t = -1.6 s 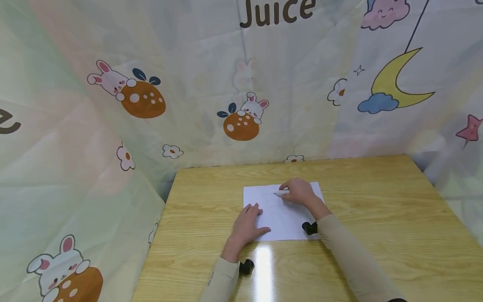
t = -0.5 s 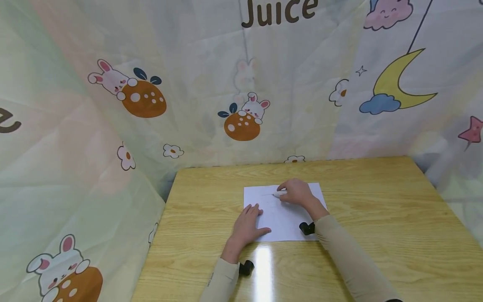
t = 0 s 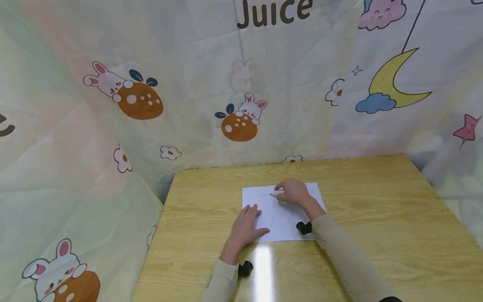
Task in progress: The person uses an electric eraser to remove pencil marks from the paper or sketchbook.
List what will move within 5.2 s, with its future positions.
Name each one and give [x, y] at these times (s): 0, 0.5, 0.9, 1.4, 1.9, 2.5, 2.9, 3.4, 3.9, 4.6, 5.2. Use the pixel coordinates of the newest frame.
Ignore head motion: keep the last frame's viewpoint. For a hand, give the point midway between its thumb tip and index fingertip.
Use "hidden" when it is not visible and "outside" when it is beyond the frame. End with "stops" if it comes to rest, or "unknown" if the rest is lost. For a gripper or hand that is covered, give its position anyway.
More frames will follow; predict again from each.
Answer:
right hand: [278, 196] [278, 196] [277, 196] [275, 196] [274, 196] [274, 196] [273, 195] [274, 195] [271, 196] stops

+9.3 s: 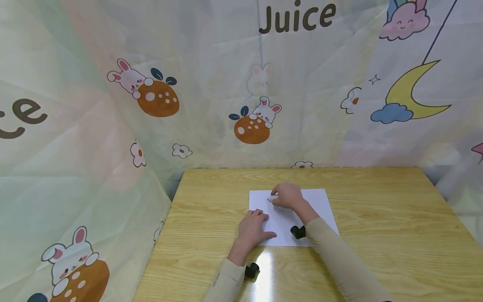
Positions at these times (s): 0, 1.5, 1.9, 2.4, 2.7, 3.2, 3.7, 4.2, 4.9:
white electric eraser: [274, 200] [309, 201] [320, 205] [314, 208] [313, 208] [313, 208] [311, 208] stops
right hand: [275, 201] [312, 201] [322, 207] [316, 210] [315, 211] stops

